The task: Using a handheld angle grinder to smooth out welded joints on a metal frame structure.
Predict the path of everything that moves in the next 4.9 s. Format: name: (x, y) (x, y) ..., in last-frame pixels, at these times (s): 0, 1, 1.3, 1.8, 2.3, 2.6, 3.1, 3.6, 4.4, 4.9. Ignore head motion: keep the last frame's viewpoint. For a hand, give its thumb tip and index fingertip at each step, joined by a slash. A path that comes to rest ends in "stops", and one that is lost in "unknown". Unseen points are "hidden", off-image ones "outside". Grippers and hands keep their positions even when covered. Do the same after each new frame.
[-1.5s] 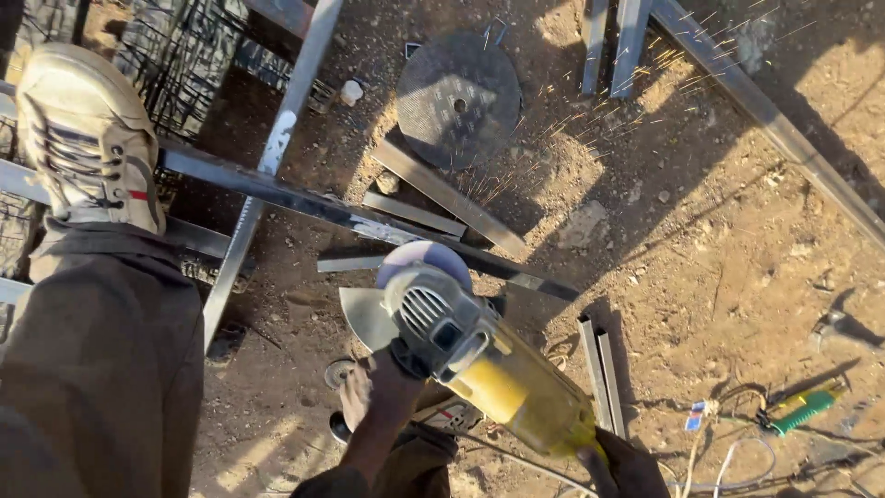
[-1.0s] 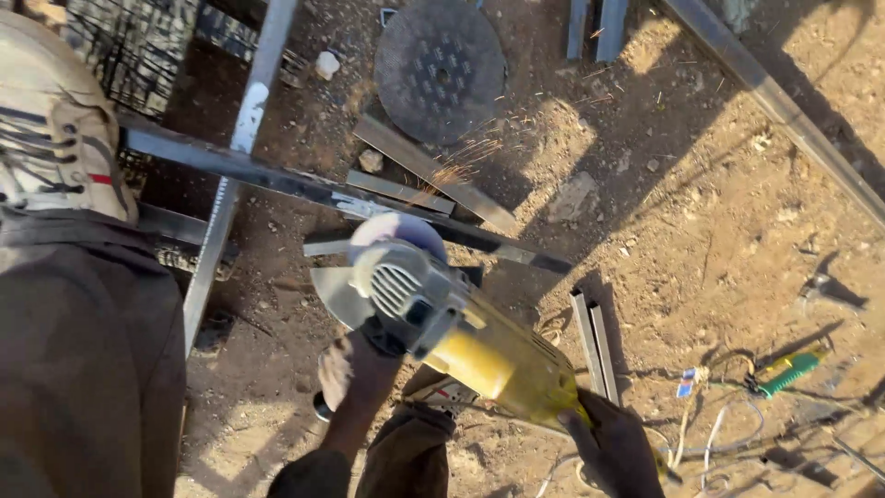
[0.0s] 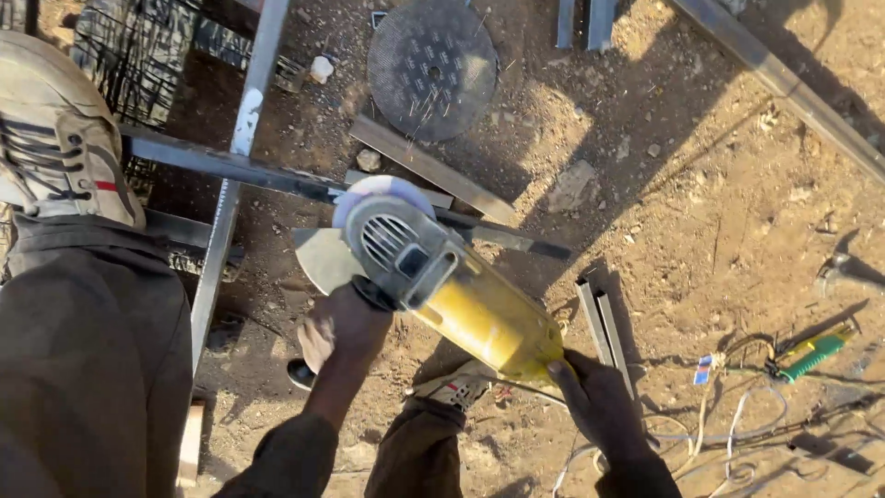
yellow angle grinder: (440, 286) (428, 327) (389, 312) (373, 309) (362, 305) (409, 321) (416, 333) (412, 320) (423, 307) (421, 324)
left hand: (402, 287)/(379, 308) (369, 328)/(345, 359) (335, 306)/(314, 349) (322, 299)/(301, 351) (312, 310)/(295, 345) (360, 313)/(336, 335) (359, 337)/(340, 361) (355, 318)/(336, 345) (369, 313)/(344, 342) (366, 325)/(347, 347)
right hand: (555, 367)/(549, 373) (534, 418)/(536, 449) (504, 390)/(501, 402) (495, 379)/(497, 395) (490, 372)/(489, 383) (521, 406)/(518, 427) (522, 418)/(513, 436) (519, 411)/(515, 436) (519, 409)/(508, 423) (526, 413)/(517, 407)

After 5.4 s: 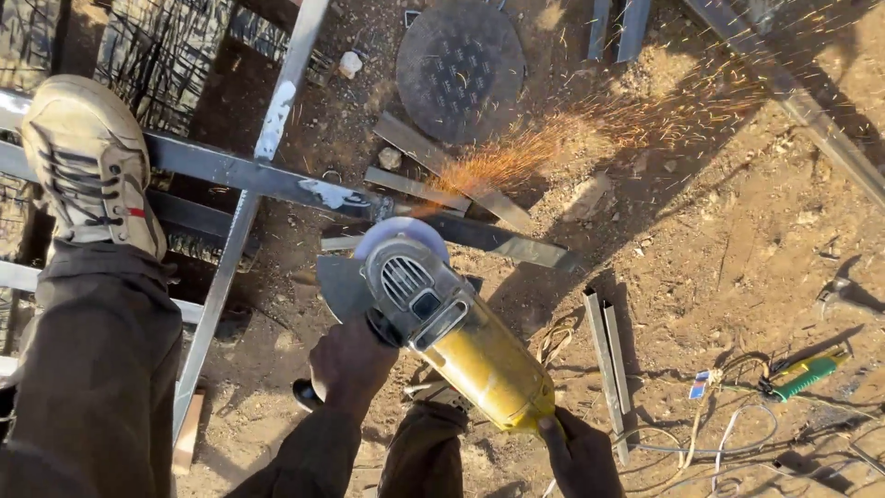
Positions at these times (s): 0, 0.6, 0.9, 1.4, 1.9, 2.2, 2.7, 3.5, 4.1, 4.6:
yellow angle grinder: (445, 326) (445, 320) (442, 314) (437, 315) (438, 297) (443, 307) (436, 305) (429, 299) (373, 314) (399, 303)
left hand: (398, 325)/(376, 332) (388, 317)/(375, 340) (383, 313)/(370, 338) (378, 321)/(367, 331) (377, 305)/(364, 323) (375, 307)/(365, 330) (372, 304)/(362, 331) (378, 301)/(363, 320) (303, 306)/(292, 325) (348, 279)/(318, 306)
right hand: (548, 415)/(539, 412) (544, 415)/(537, 426) (545, 408)/(535, 401) (544, 404)/(534, 400) (540, 398)/(534, 413) (549, 398)/(538, 420) (543, 398)/(542, 428) (535, 392)/(531, 411) (444, 422)/(428, 430) (448, 415)/(431, 426)

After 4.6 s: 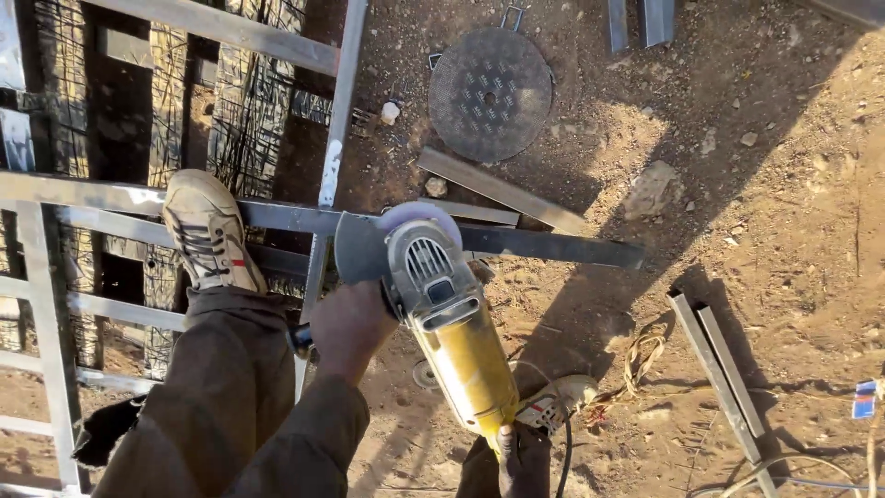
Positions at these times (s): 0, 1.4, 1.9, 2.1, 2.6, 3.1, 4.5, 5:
yellow angle grinder: (448, 315) (429, 329) (441, 369) (452, 357) (440, 337) (439, 319) (449, 323) (453, 331)
left hand: (397, 297)/(373, 322) (365, 322)/(353, 335) (394, 325)/(383, 356) (413, 252)/(403, 277) (385, 334)/(371, 350) (386, 314)/(371, 340) (401, 321)/(388, 328) (406, 322)/(393, 327)
right hand: (506, 422)/(494, 435) (492, 434)/(487, 435) unknown

